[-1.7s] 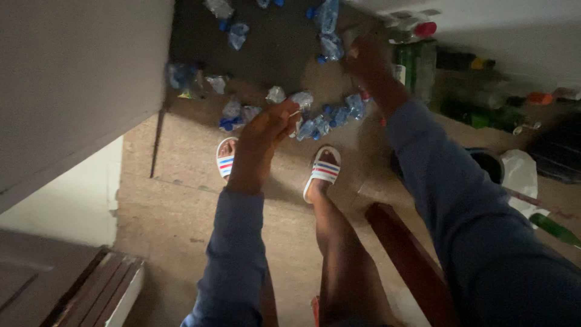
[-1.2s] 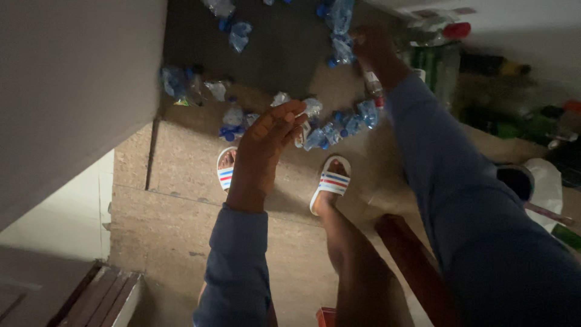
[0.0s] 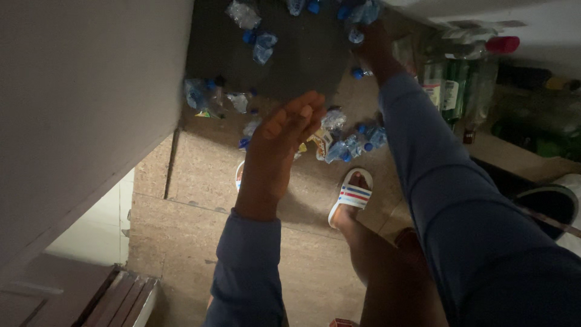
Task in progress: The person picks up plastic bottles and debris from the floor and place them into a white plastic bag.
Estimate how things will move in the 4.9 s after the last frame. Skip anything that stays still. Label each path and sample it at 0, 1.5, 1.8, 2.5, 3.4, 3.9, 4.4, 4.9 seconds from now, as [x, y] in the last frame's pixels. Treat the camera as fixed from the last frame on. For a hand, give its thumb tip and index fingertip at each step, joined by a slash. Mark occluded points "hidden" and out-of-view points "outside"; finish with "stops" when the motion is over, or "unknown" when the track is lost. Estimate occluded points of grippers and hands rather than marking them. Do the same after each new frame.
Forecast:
left hand: [305, 113]/[314, 97] [325, 314]/[327, 242] unknown
right hand: [351, 49]/[356, 25] [404, 239]/[457, 189] unknown

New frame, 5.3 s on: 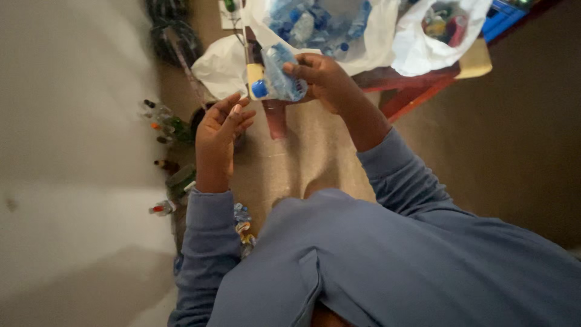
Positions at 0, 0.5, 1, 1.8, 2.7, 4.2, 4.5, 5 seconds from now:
crushed light-blue bottle with blue cap: [282, 74] [336, 41] [344, 28] [352, 28] hidden hidden hidden hidden
left hand: [236, 109]/[238, 97] [261, 77]/[262, 68] [286, 53]/[281, 46] [266, 62]/[263, 56] [252, 74]/[250, 67] [219, 229]/[211, 219] [208, 304]/[204, 292] [211, 325]/[204, 313]
right hand: [289, 69]/[281, 68] [353, 34]/[344, 36] [357, 19]/[352, 26] [366, 15]/[363, 21] [351, 2]/[347, 6] [249, 85]/[247, 80] [215, 163]/[212, 159] [194, 202]/[193, 197]

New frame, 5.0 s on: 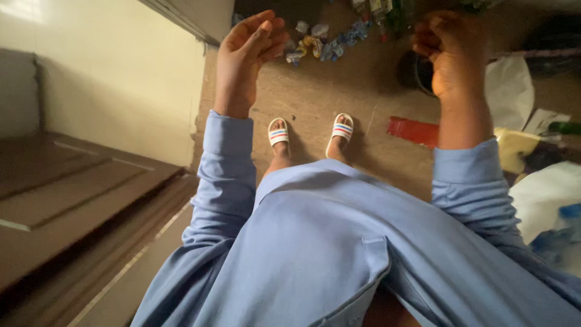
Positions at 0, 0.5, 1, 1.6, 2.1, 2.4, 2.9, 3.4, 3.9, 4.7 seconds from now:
left hand: [264, 27]/[269, 14] [279, 18]/[283, 11] [281, 5]/[284, 1] [267, 7]/[277, 7] [263, 12]/[273, 13] [261, 12]/[271, 13] [260, 7]/[271, 9] [260, 9]/[271, 11] stops
right hand: [437, 20]/[436, 17] outside outside [327, 9]/[328, 11] [321, 23]/[322, 24] [322, 29]/[322, 27] [319, 37]/[319, 24] [325, 39]/[323, 39] [318, 32]/[316, 30] [313, 27]/[316, 27]

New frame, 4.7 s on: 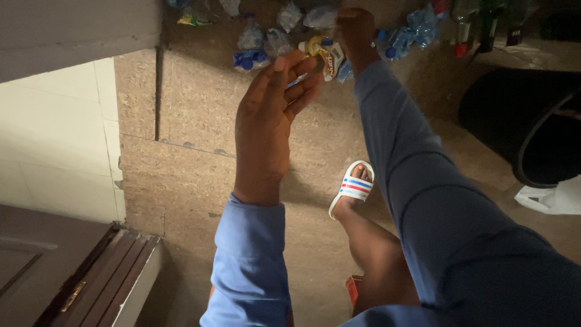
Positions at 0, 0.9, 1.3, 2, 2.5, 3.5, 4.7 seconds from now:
crushed clear bottle with dark-blue label: [322, 18] [333, 19] [332, 15] [360, 66] hidden hidden hidden
left hand: [276, 67]/[298, 53] [280, 67]/[301, 53] [281, 67]/[305, 56] [257, 122]/[269, 103] outside/[424, 181] unknown
right hand: [336, 19]/[340, 20] [328, 39]/[326, 32] [323, 35]/[324, 21] [342, 77]/[342, 48] outside/[580, 142] unknown

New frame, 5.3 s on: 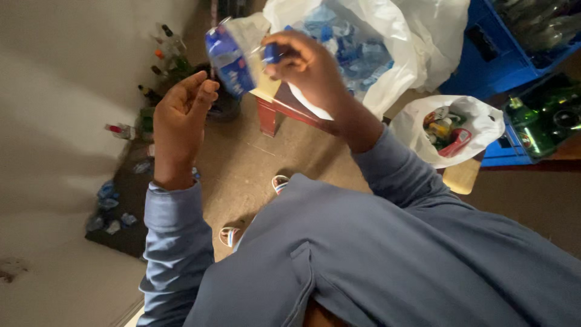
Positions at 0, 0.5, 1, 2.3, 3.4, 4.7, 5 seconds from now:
crushed clear bottle with dark-blue label: [239, 56] [333, 28] [333, 30] [318, 29] [318, 29] hidden hidden
left hand: [209, 86]/[203, 75] [228, 81]/[221, 72] [208, 89]/[202, 83] [199, 95]/[194, 86] [164, 150]/[155, 139] [62, 289]/[69, 278] [74, 276]/[83, 266]
right hand: [267, 72]/[264, 46] [335, 48]/[337, 36] [335, 36]/[341, 36] [332, 36]/[339, 27] [257, 47]/[255, 43] [111, 159]/[107, 157] [86, 176]/[83, 173]

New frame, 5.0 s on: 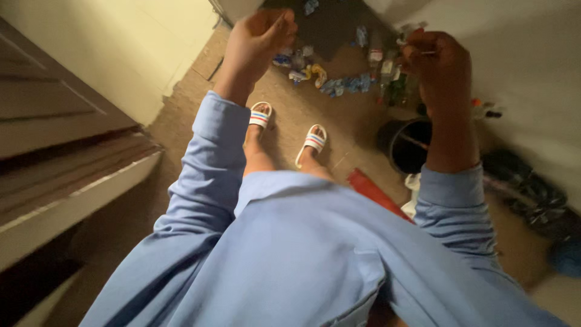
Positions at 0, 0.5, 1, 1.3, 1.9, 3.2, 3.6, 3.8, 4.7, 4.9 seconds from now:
crushed clear bottle with blue cap: [298, 53] [298, 53] [298, 53] [298, 53] [298, 53] [302, 59] [290, 47] [282, 40] [248, 10] outside
left hand: [286, 18]/[290, 17] [273, 14]/[277, 19] [256, 11]/[263, 14] [256, 23]/[263, 26] [254, 28]/[261, 29] [256, 21]/[264, 25] [258, 27]/[264, 30] [260, 30]/[257, 32] outside outside
right hand: [411, 48]/[415, 39] [371, 14]/[371, 5] [316, 9]/[320, 6] [304, 20]/[308, 20] [301, 49]/[302, 48] [305, 67]/[302, 61] [292, 45]/[295, 42] [285, 29]/[289, 29] outside outside

